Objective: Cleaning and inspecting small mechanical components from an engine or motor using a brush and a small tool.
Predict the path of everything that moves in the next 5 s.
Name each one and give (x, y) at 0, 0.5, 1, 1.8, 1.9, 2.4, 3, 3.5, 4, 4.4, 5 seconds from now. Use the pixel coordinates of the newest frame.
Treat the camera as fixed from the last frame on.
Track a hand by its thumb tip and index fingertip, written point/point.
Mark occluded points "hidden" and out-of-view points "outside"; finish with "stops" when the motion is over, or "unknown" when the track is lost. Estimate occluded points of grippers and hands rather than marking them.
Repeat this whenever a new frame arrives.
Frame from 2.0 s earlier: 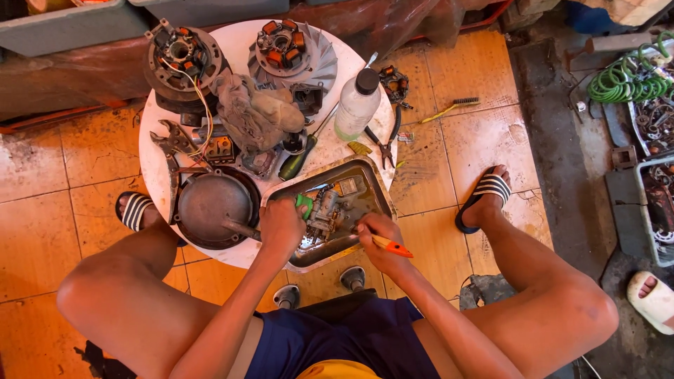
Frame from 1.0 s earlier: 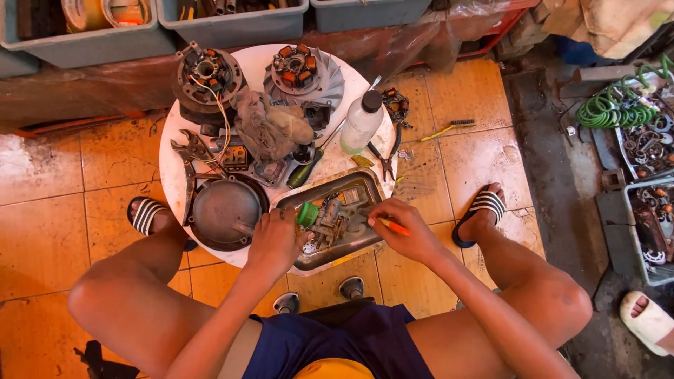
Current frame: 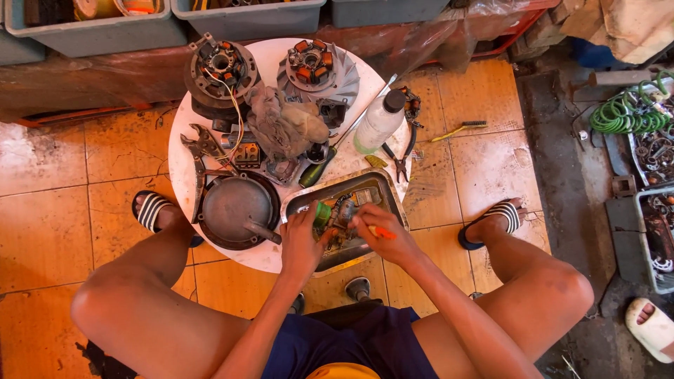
orange-handled paintbrush: (374, 230) (380, 223) (375, 227) (374, 226) (376, 224) (377, 218) (371, 225) (378, 212) (393, 202) stops
left hand: (335, 232)/(315, 204) (335, 231)/(315, 202) (337, 231)/(316, 203) (337, 232)/(315, 205) (337, 232)/(315, 205) (337, 231)/(315, 205) (337, 232)/(315, 205) (338, 232)/(313, 205) (338, 231)/(314, 204) (338, 231)/(314, 204) (352, 239)/(317, 205)
right hand: (353, 218)/(356, 231) (360, 210)/(360, 221) (357, 212)/(354, 219) (357, 212)/(355, 221) (358, 211)/(356, 224) (357, 206)/(357, 218) (352, 213)/(355, 228) (360, 201)/(364, 223) (378, 192)/(368, 206) (378, 191)/(372, 206) (377, 196)/(368, 213)

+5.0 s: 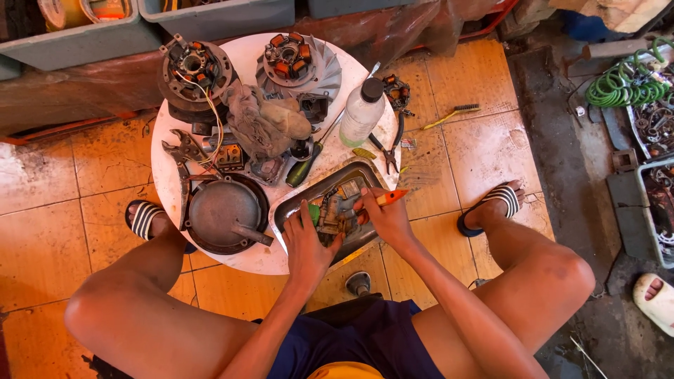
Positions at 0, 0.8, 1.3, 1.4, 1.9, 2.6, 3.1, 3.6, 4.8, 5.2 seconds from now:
orange-handled paintbrush: (380, 200) (374, 199) (389, 204) (391, 209) (387, 214) (396, 214) (387, 223) (388, 215) (392, 224) (388, 225)
left hand: (342, 236)/(303, 203) (342, 238)/(303, 204) (347, 235)/(303, 203) (346, 236)/(302, 203) (343, 233)/(303, 202) (344, 228)/(304, 200) (345, 222)/(304, 198) (347, 221)/(319, 201) (326, 210)/(318, 215) (309, 207)/(311, 214)
right hand: (363, 190)/(356, 209) (373, 192)/(377, 211) (376, 194)/(365, 213) (379, 194)/(365, 211) (375, 202)/(365, 218) (382, 199)/(367, 214) (370, 213)/(360, 222) (377, 204)/(370, 214) (379, 206)/(364, 218) (368, 209)/(356, 221)

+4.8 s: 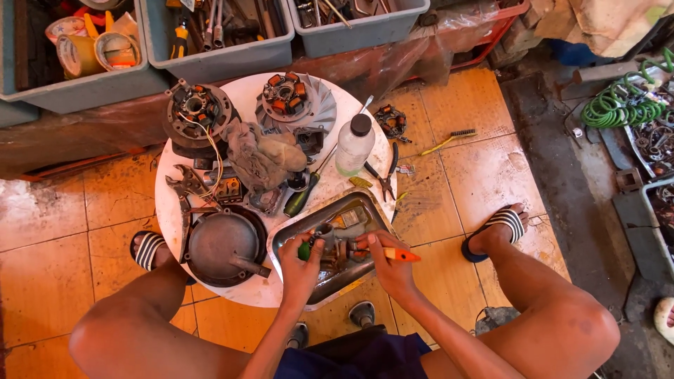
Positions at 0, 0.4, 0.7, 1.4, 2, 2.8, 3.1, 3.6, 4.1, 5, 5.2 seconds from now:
orange-handled paintbrush: (388, 253) (381, 254) (378, 250) (386, 270) (357, 288) (370, 255) (369, 256) (369, 254) (369, 254) (371, 259) (365, 271)
metal carburetor with green cap: (325, 249) (319, 251) (315, 250) (312, 251) (315, 254) (312, 251) (310, 250) (303, 250) stops
left hand: (321, 240)/(314, 244) (305, 237)/(308, 244) (297, 233)/(302, 244) (285, 236)/(301, 234) (297, 240)/(309, 240) (299, 236)/(305, 243) (295, 235)/(296, 245) (278, 237)/(286, 248) (277, 237)/(282, 249) (272, 239)/(281, 245) (277, 238)/(284, 246)
right hand: (374, 234)/(360, 247) (361, 238)/(350, 251) (351, 240)/(344, 255) (366, 253)/(352, 262) (330, 274)/(329, 269) (339, 256)/(343, 255) (341, 251)/(342, 249) (337, 262)/(341, 259) (341, 254)/(342, 252) (340, 261)/(340, 262) (333, 271)/(333, 269)

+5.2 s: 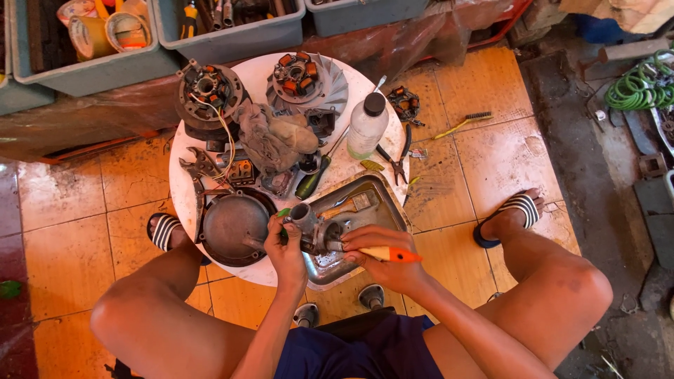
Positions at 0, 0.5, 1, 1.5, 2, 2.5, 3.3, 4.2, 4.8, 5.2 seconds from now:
orange-handled paintbrush: (377, 252) (386, 245) (366, 237) (360, 264) (366, 255) (375, 240) (392, 212) (351, 243) (353, 249) (350, 260)
left hand: (289, 218)/(296, 227) (285, 221)/(295, 227) (298, 219)/(307, 224) (297, 214)/(321, 220) (298, 221)/(316, 221) (300, 225)/(308, 227) (304, 220)/(305, 227) (308, 227)/(315, 222) stops
right hand: (344, 251)/(344, 249) (353, 235)/(352, 235) (355, 232)/(349, 229) (342, 258)/(333, 252) (345, 255)/(337, 254) (350, 240)/(345, 244) (380, 203)/(372, 210) (336, 242)/(329, 240) (336, 243)/(328, 242) (332, 252)/(328, 249)

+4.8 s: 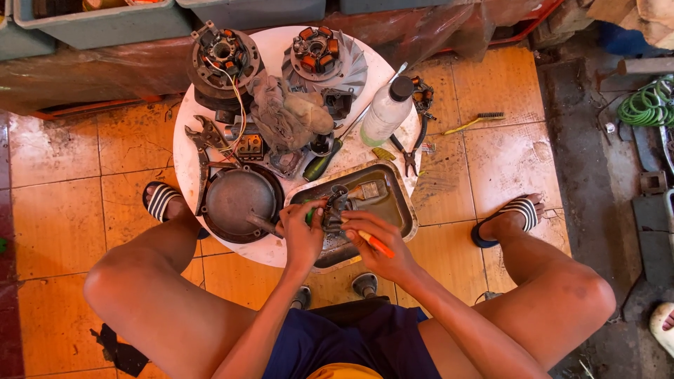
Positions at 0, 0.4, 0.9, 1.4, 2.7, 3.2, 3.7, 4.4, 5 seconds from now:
orange-handled paintbrush: (364, 236) (360, 246) (362, 248) (359, 244) (365, 238) (366, 243) (366, 245) (380, 224) (371, 220)
right hand: (348, 228)/(340, 226) (343, 237)/(338, 234) (343, 241)/(339, 238) (344, 241)/(339, 240) (349, 235)/(348, 233) (352, 240)/(347, 240) (358, 239)/(346, 237) (361, 217)/(355, 219) (355, 225)/(358, 221)

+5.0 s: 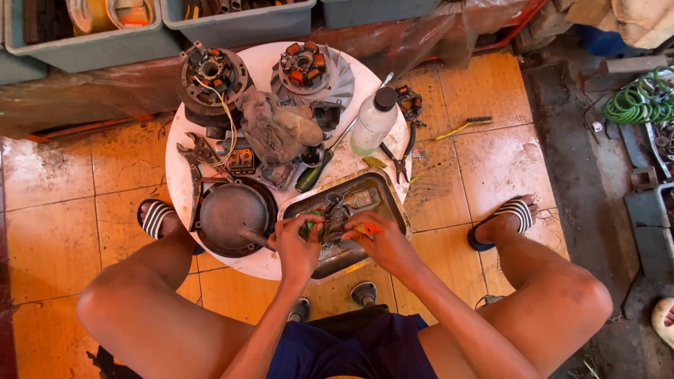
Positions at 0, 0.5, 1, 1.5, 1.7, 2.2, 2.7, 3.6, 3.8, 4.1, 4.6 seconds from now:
orange-handled paintbrush: (362, 228) (384, 216) (382, 221) (390, 222) (401, 214) (389, 205) (405, 207) (384, 219) (380, 226) (375, 232) (362, 264)
metal carburetor with green cap: (332, 221) (331, 222) (330, 222) (332, 222) (336, 221) (339, 223) (341, 225) (344, 225) (344, 226) (344, 231) (339, 226)
left hand: (318, 222)/(319, 221) (319, 223)/(319, 223) (319, 226)/(317, 220) (319, 225)/(310, 205) (320, 228)/(312, 208) (325, 230)/(317, 212) (327, 233)/(320, 214) (332, 235)/(318, 212) (332, 237)/(320, 223) (336, 225)/(325, 228) (319, 221)/(317, 227)
right hand: (347, 234)/(349, 230) (365, 211)/(363, 211) (365, 221)/(366, 223) (383, 217)/(382, 217) (387, 208)/(378, 211) (377, 204)/(374, 208) (393, 201)/(382, 210) (374, 216)/(365, 214) (366, 218)/(361, 217) (364, 227)/(359, 228) (351, 244)/(345, 236)

